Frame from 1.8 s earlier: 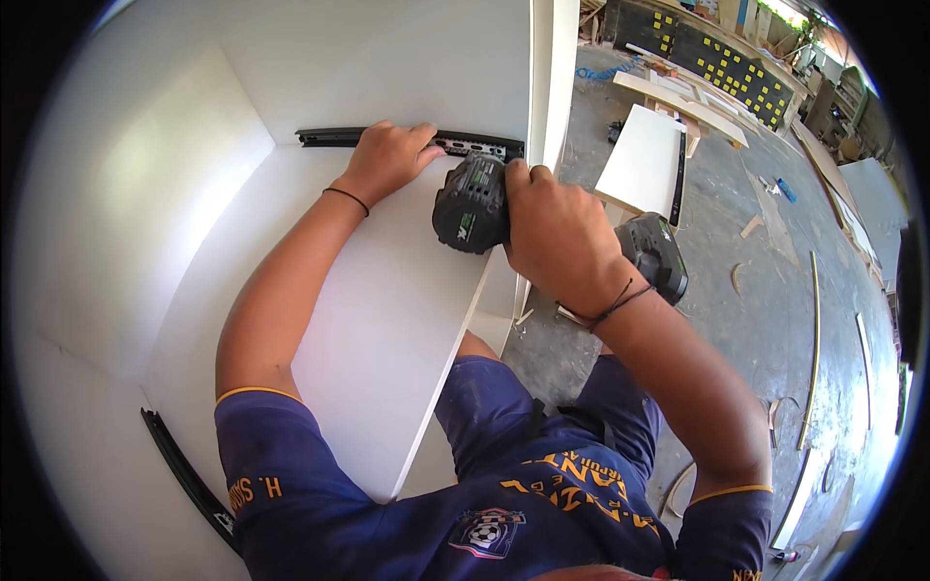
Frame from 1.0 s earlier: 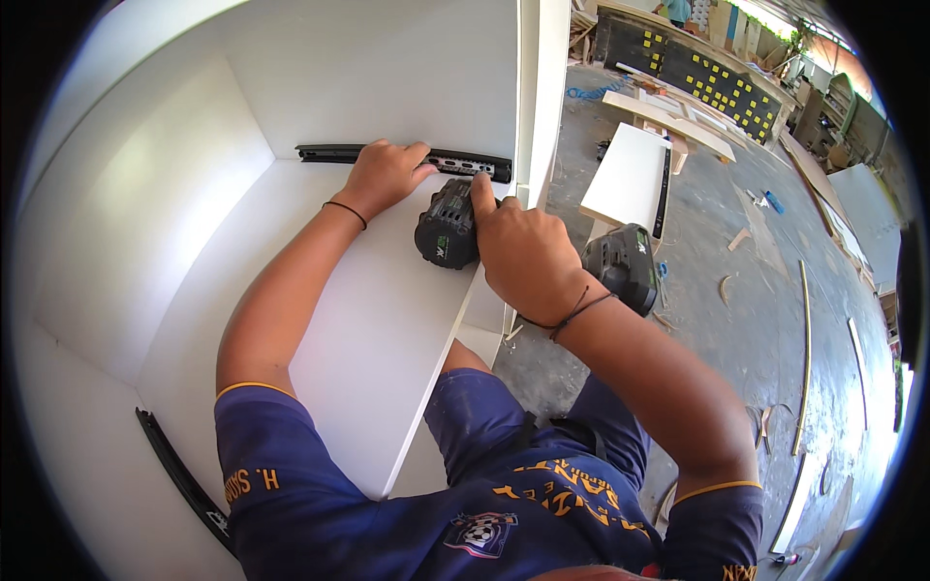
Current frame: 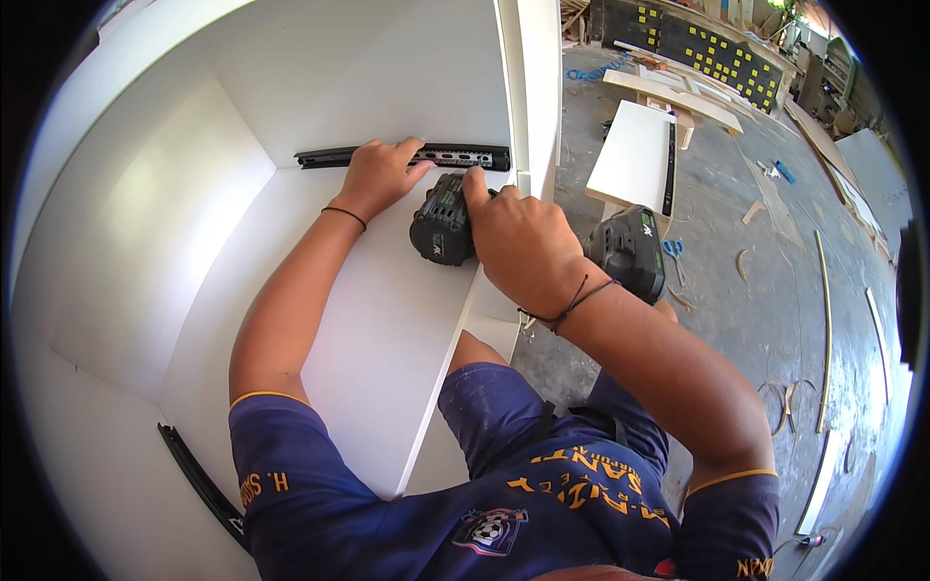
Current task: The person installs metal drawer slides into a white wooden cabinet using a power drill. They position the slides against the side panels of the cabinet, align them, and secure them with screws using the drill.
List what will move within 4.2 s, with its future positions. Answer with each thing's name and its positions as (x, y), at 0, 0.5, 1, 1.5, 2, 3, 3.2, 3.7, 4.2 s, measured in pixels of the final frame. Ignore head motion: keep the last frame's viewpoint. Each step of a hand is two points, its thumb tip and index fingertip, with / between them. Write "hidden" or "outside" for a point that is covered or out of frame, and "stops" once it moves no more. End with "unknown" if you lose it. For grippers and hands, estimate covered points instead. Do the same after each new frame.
black cordless drill: (456, 224) (479, 236) (585, 291) (619, 327) (651, 342) (661, 389) (682, 397) (672, 445) (665, 475)
small metal screw: hidden hidden hidden (543, 193) (556, 217) (608, 289) (615, 300) hidden hidden
left hand: (428, 165)/(419, 148) (435, 161)/(427, 155) (499, 197)/(522, 174) (544, 213)/(558, 204) (554, 229)/(570, 218) (577, 309)/(611, 290) (556, 285)/(598, 228) (454, 150)/(455, 117) (401, 149)/(401, 132)
right hand: (498, 229)/(485, 176) (522, 247)/(510, 190) (560, 321)/(599, 235) (581, 348)/(633, 255) (604, 345)/(654, 272) (641, 386)/(649, 334) (650, 408)/(682, 361) (657, 468)/(662, 429) (690, 479)/(666, 456)

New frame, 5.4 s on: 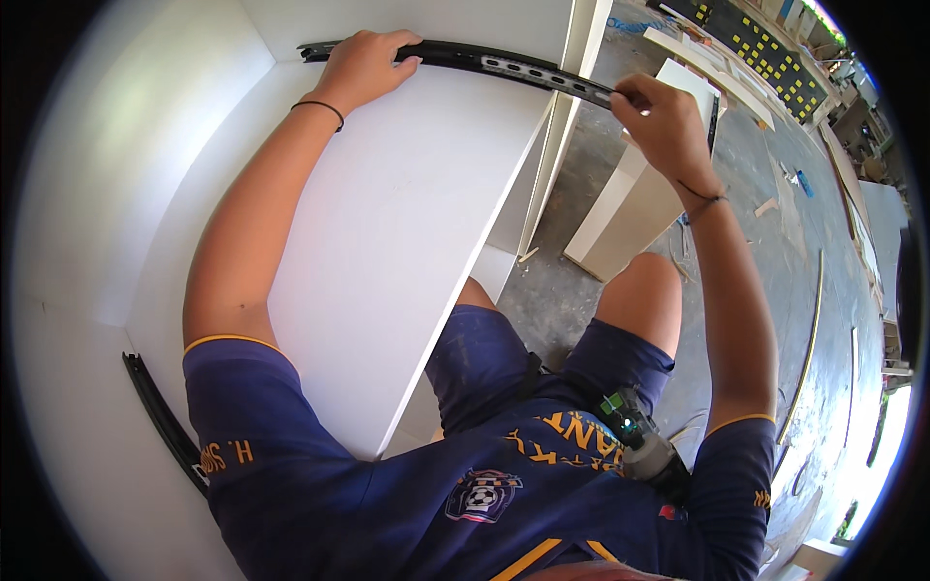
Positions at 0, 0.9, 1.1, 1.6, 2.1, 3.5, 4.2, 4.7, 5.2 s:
black metal drawer slide: (462, 57) (484, 61) (484, 61) (464, 58) (468, 56) (461, 55) stops
left hand: (415, 58)/(415, 39) (436, 56)/(416, 43) stops
right hand: (618, 100)/(620, 91) (680, 128)/(681, 112) (646, 101)/(644, 70) (578, 94)/(553, 60) unknown

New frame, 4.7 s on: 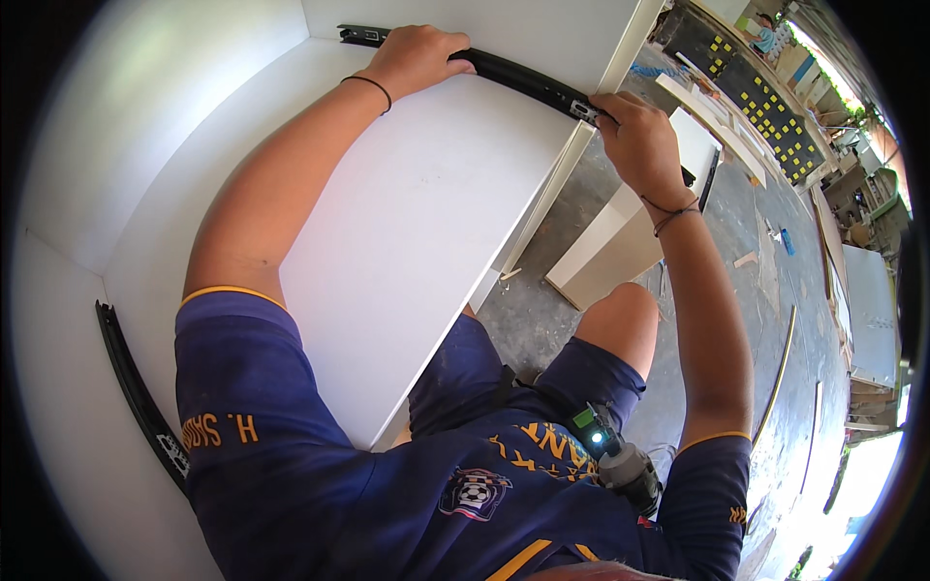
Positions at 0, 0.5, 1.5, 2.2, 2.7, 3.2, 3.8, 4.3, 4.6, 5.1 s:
black cordless drill: (620, 465) (620, 465) (620, 465) (620, 465) (620, 465) (622, 458) (671, 330) (555, 150) (527, 155) (531, 145)
black metal drawer slide: (494, 67) (494, 66) (492, 66) (509, 75) (518, 77) (512, 78) (518, 79) stops
small metal screw: hidden hidden hidden hidden hidden hidden (602, 199) (553, 87) (542, 100) (547, 93)
right hand: (606, 115)/(594, 101) (609, 117)/(594, 103) (609, 118)/(592, 104) (637, 162)/(623, 131) (660, 213)/(645, 175) (609, 474)/(614, 424) (629, 361)/(632, 308) (572, 190)/(584, 144) (545, 184)/(560, 151) (549, 169)/(561, 144)

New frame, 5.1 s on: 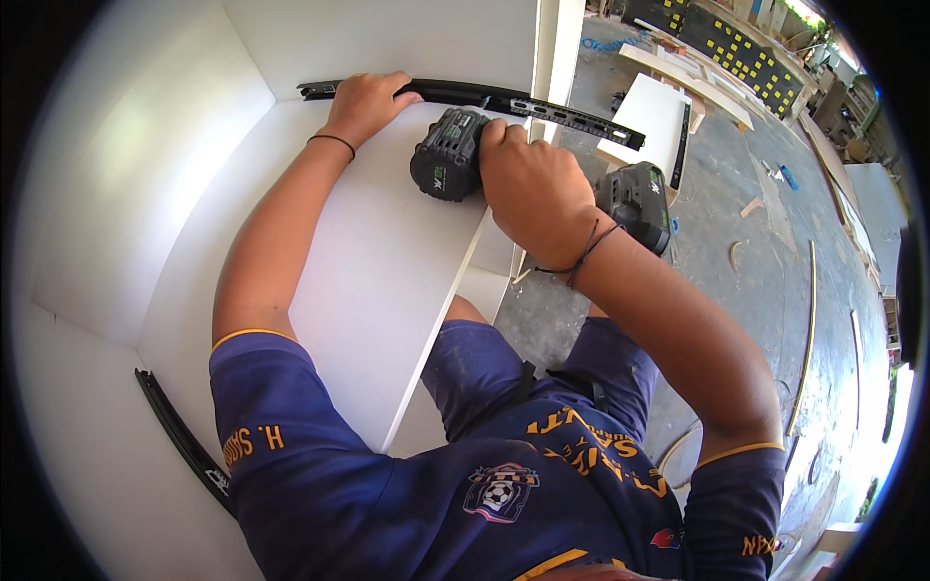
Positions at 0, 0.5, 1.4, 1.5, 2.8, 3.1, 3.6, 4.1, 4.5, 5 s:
black cordless drill: (462, 158) (461, 157) (456, 154) (455, 155) (456, 149) (457, 148) (462, 146) (462, 145) (482, 146) (638, 239)
left hand: (417, 97)/(402, 84) (417, 98)/(403, 82) (417, 97)/(403, 82) (417, 97)/(403, 82) (415, 98)/(402, 84) (416, 98)/(403, 84) (416, 99)/(402, 83) (416, 100)/(401, 86) (418, 100)/(404, 83) (487, 112)/(502, 107)
right hand: (508, 170)/(513, 145) (511, 172)/(510, 146) (499, 173)/(505, 134) (499, 173)/(505, 134) (503, 156)/(506, 139) (505, 159)/(509, 131) (508, 155)/(513, 132) (506, 149)/(508, 137) (523, 167)/(528, 136) (582, 290)/(581, 261)

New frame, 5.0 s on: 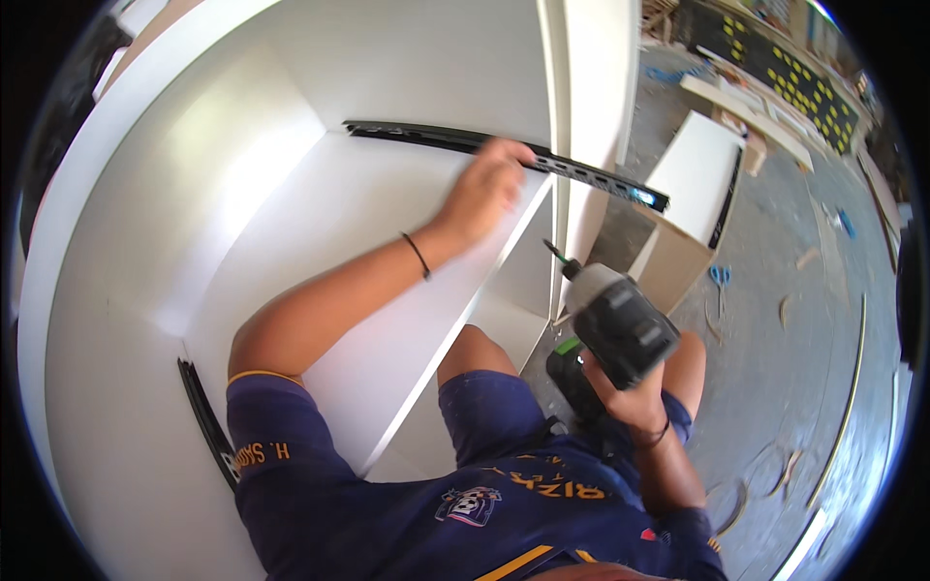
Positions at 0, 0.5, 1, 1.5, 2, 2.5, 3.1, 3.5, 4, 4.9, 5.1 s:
black cordless drill: (616, 331) (623, 282) (575, 259) (567, 252) (556, 243) (548, 237) (442, 244) (399, 282) (361, 204) (382, 181) (383, 178)
small metal screw: hidden hidden (493, 166) (473, 160) (485, 164) (508, 136) (405, 127) (353, 147) (358, 140) hidden hidden
left hand: (510, 169)/(527, 162) (528, 169)/(537, 161) (495, 149)/(511, 145) (483, 156)/(495, 152) (489, 154)/(492, 157) (503, 132)/(517, 157) (531, 277)/(470, 227) (349, 238)/(360, 215) (322, 172)/(334, 175) (341, 159)/(354, 160) (342, 158)/(353, 161)
right hand: (585, 359)/(588, 330) (593, 310)/(591, 285) (554, 303)/(564, 235) (552, 294)/(559, 231) (560, 278)/(558, 211) (545, 282)/(555, 168) (482, 273)/(433, 146) outside outside stops

